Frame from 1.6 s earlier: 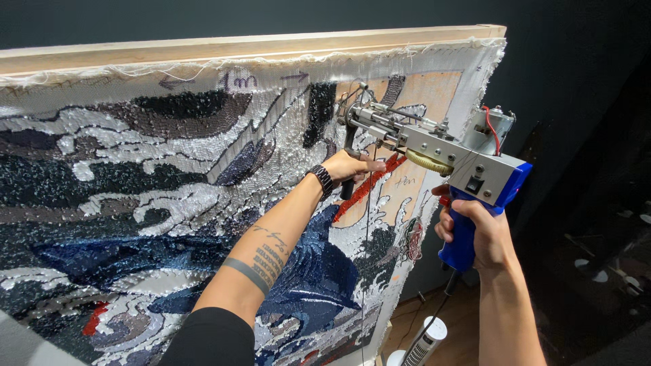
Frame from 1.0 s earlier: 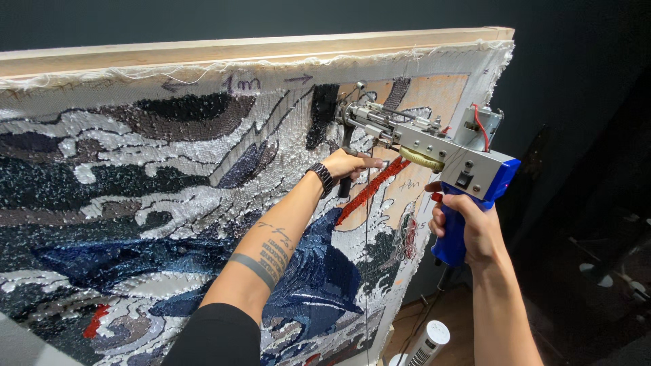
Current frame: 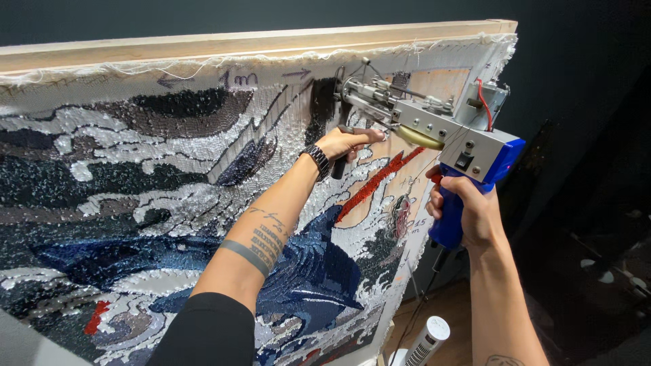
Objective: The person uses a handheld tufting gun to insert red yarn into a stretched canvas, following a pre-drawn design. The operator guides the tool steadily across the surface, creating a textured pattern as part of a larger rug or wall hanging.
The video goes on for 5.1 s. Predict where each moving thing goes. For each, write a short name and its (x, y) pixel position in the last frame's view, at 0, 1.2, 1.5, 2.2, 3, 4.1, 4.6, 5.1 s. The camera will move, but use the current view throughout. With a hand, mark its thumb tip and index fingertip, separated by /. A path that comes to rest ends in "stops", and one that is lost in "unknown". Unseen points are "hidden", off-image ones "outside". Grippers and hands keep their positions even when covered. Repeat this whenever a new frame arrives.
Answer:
blue and silver tufting gun: (444, 135) (481, 155) (466, 159) (445, 148) (449, 140) (476, 155) (463, 166) (455, 158)
left hand: (378, 137)/(377, 134) (404, 160)/(397, 157) (395, 171)/(384, 168) (385, 161)/(376, 160) (386, 141)/(385, 135) (403, 154)/(400, 146) (394, 171)/(393, 166) (390, 166)/(388, 162)
right hand: (439, 181)/(426, 171) (483, 210)/(465, 195) (468, 208)/(454, 195) (441, 191)/(433, 184) (446, 185)/(432, 175) (477, 209)/(461, 195) (466, 211)/(453, 202) (456, 205)/(447, 197)

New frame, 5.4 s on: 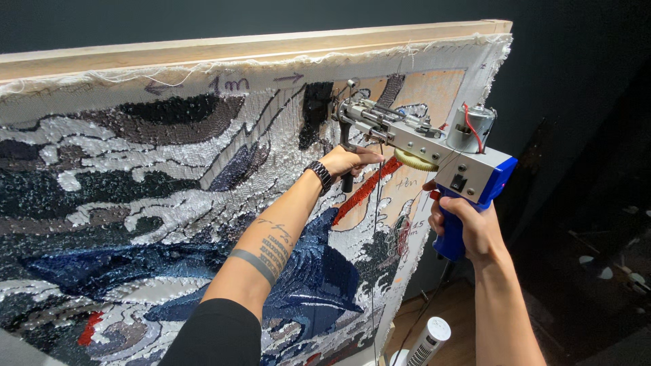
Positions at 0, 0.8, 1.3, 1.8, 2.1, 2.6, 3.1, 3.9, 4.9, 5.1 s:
blue and silver tufting gun: (435, 156) (450, 162) (454, 160) (443, 154) (425, 146) (426, 146) (436, 141) (466, 162) (440, 152) (426, 145)
left hand: (381, 160)/(378, 157) (381, 164)/(380, 161) (381, 167)/(380, 163) (375, 163)/(373, 160) (369, 156)/(366, 155) (368, 148)/(365, 144) (367, 144)/(369, 136) (394, 161)/(393, 154) (376, 164)/(374, 161) (370, 157)/(368, 155)
right hand: (437, 199)/(425, 189) (452, 207)/(437, 193) (457, 209)/(441, 195) (446, 202)/(430, 189) (427, 191)/(417, 181) (426, 190)/(413, 181) (435, 190)/(422, 176) (468, 214)/(454, 197) (441, 197)/(431, 184) (431, 188)/(421, 176)

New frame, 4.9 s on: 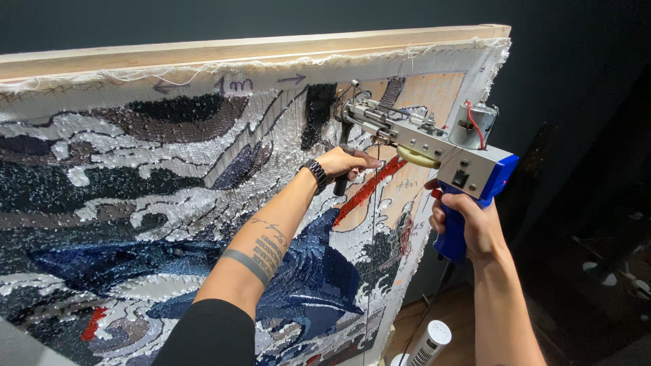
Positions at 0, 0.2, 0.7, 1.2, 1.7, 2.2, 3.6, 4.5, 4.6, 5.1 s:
blue and silver tufting gun: (438, 153) (425, 147) (434, 142) (439, 142) (455, 152) (459, 159) (429, 150) (443, 149) (448, 152) (469, 160)
left hand: (376, 165)/(375, 162) (371, 158)/(369, 156) (376, 146)/(375, 139) (380, 143)/(379, 133) (391, 149)/(387, 145) (391, 164)/(388, 159) (370, 153)/(369, 147) (385, 146)/(381, 141) (388, 148)/(384, 144) (396, 163)/(396, 159)
right hand: (438, 196)/(429, 183) (428, 187)/(420, 176) (434, 185)/(422, 176) (438, 187)/(426, 175) (456, 197)/(445, 183) (463, 206)/(443, 190) (433, 195)/(421, 187) (444, 193)/(433, 178) (451, 198)/(439, 182) (475, 215)/(467, 188)

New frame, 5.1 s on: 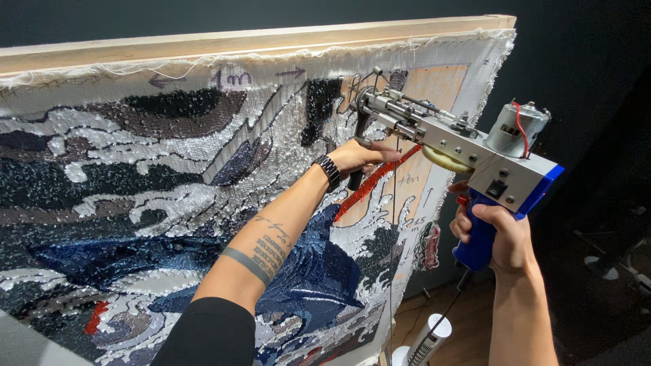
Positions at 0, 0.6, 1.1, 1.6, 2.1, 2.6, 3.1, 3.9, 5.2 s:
blue and silver tufting gun: (469, 155) (456, 156) (455, 154) (445, 149) (429, 147) (440, 137) (443, 143) (418, 224) (427, 290)
left hand: (396, 157)/(396, 153) (388, 163)/(387, 158) (386, 162)/(389, 160) (386, 154)/(385, 150) (380, 147)/(378, 141) (382, 137)/(381, 130) (383, 144)/(382, 138) (349, 233)/(346, 233) (323, 280)/(325, 285)
right hand: (474, 209)/(466, 182) (456, 204)/(439, 185) (462, 203)/(453, 182) (447, 197)/(438, 179) (433, 192)/(424, 178) (440, 183)/(425, 168) (446, 193)/(431, 175) (432, 247)/(434, 244) (448, 325)/(453, 324)

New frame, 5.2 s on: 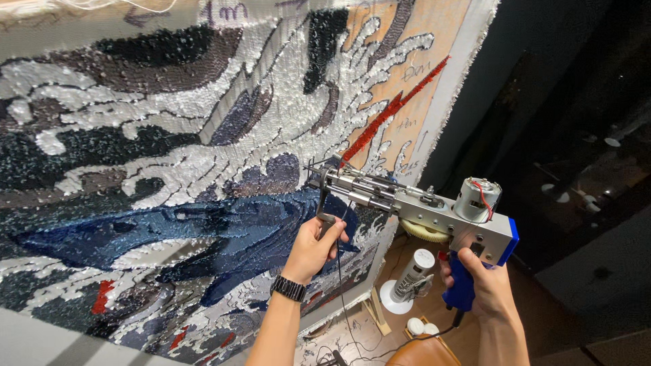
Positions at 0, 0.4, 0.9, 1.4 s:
blue and silver tufting gun: (441, 220) (457, 221) (466, 193) (480, 149)
left hand: (342, 222)/(343, 227) (358, 210)/(361, 216) (369, 187)/(366, 191) (375, 157)/(371, 161)
right hand: (461, 248)/(462, 247) (456, 272)/(462, 262) (458, 224)/(464, 246) (473, 190)/(470, 193)

